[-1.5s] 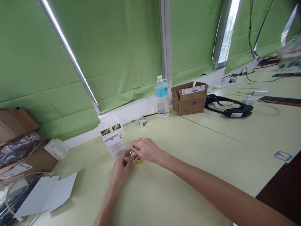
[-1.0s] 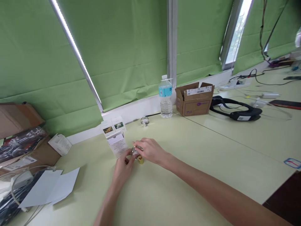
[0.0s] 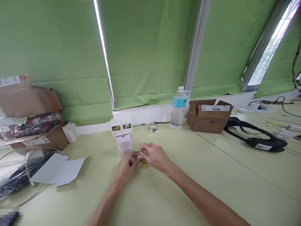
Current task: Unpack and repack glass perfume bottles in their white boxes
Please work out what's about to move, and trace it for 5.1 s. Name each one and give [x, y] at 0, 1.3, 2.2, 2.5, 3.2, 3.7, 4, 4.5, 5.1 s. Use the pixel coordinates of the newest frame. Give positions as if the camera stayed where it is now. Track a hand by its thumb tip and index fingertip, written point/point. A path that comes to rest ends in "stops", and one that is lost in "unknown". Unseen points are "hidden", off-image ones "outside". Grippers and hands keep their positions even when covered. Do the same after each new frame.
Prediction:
right hand: [142, 151]/[141, 151] [154, 145]/[150, 146] [138, 128]/[139, 125] unknown

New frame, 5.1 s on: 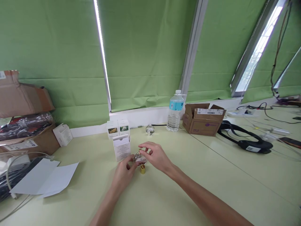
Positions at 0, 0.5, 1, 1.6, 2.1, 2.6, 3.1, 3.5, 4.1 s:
gold perfume cap: [142, 169] [142, 169] [142, 169] [142, 169] [142, 169] [143, 161] [141, 148] [140, 153] [141, 152]
left hand: [139, 161]/[139, 162] [139, 161]/[139, 161] [139, 161]/[139, 162] [139, 161]/[138, 162] [138, 161]/[139, 162] [138, 162]/[139, 161] [138, 161]/[139, 160] [138, 162]/[139, 161] [133, 158]/[131, 153]
right hand: [142, 151]/[138, 148] [140, 152]/[138, 157] [141, 151]/[141, 156] [140, 152]/[141, 156] [144, 157]/[147, 164] [141, 163]/[138, 160] [142, 150]/[139, 146] [141, 154]/[137, 150] [140, 160]/[142, 159]

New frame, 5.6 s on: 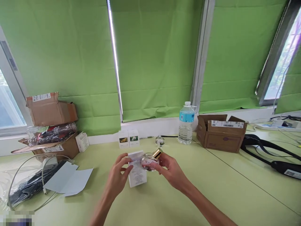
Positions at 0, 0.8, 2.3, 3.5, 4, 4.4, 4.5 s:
round glass perfume bottle: [149, 163] [141, 171] [141, 174] [139, 173] hidden hidden hidden
gold perfume cap: [157, 154] [151, 171] [148, 174] hidden [140, 166] [139, 163] [139, 163]
white perfume box with red flower picture: [137, 170] [142, 176] [144, 175] [144, 174] [140, 172] stops
left hand: [132, 166]/[134, 164] [137, 176]/[139, 164] [137, 180]/[142, 168] [136, 178]/[140, 167] [133, 174]/[133, 170] [132, 171]/[132, 164] [132, 171]/[133, 164]
right hand: [152, 164]/[151, 161] [150, 176]/[144, 168] [147, 178]/[143, 172] [143, 182]/[143, 176] [149, 171]/[149, 167] [148, 174]/[145, 159] [148, 174]/[145, 161]

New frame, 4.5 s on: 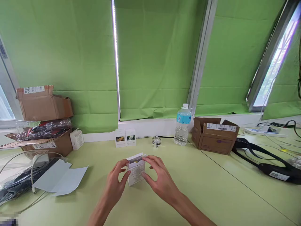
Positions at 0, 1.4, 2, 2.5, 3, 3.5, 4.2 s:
white perfume box with red flower picture: [136, 169] [137, 172] [137, 172] [136, 171] [135, 172] [135, 171] [132, 165]
left hand: [129, 170]/[131, 163] [132, 164]/[132, 163] [132, 168]/[133, 163] [132, 173]/[134, 164] [130, 169]/[128, 159] [132, 178]/[131, 166] [117, 162]/[119, 163]
right hand: [146, 173]/[143, 160] [145, 169]/[142, 159] [147, 167]/[141, 162] [145, 171]/[140, 164] [139, 189]/[135, 170] [141, 184]/[139, 174] [136, 171]/[136, 163]

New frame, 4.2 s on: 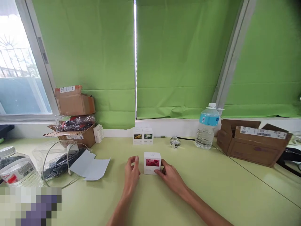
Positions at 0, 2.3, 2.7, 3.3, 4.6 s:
white perfume box with red flower picture: [152, 163] [139, 138] stops
white perfume box with printed text: [98, 133] [96, 132] [118, 136] [156, 150] [159, 153]
left hand: [138, 158]/[139, 160] [134, 156]/[141, 161] [139, 158]/[143, 162] [142, 159]/[143, 163] [92, 156]/[90, 156]
right hand: [157, 169]/[156, 162] [92, 142]/[93, 138] [118, 145]/[117, 147] [147, 157]/[147, 151] [161, 188]/[169, 200]

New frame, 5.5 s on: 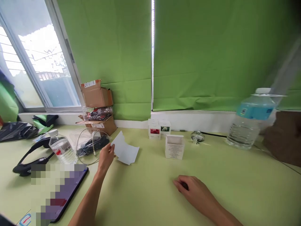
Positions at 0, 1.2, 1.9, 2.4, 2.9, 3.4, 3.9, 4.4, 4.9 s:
white perfume box with printed text: [174, 147] [174, 147] [174, 147] [174, 147] [174, 147] [180, 158] [189, 175] stops
white folding cardboard insert: [124, 149] [162, 168] [165, 175] [165, 177] [186, 153] [198, 148] [187, 154] [187, 153] [187, 155]
left hand: [116, 145]/[117, 148] [157, 164]/[158, 158] [164, 177]/[163, 169] [164, 179]/[164, 172] [165, 156]/[163, 147] [179, 153]/[176, 145] [183, 169]/[182, 159] [182, 168]/[175, 153] [182, 168]/[179, 157]
right hand: [175, 181]/[184, 193] [183, 169]/[175, 180] [178, 183]/[171, 176] [178, 186]/[173, 179] [203, 162]/[195, 159] [219, 156]/[206, 153] [205, 161]/[195, 157] [203, 160]/[197, 157] [202, 160]/[198, 160]

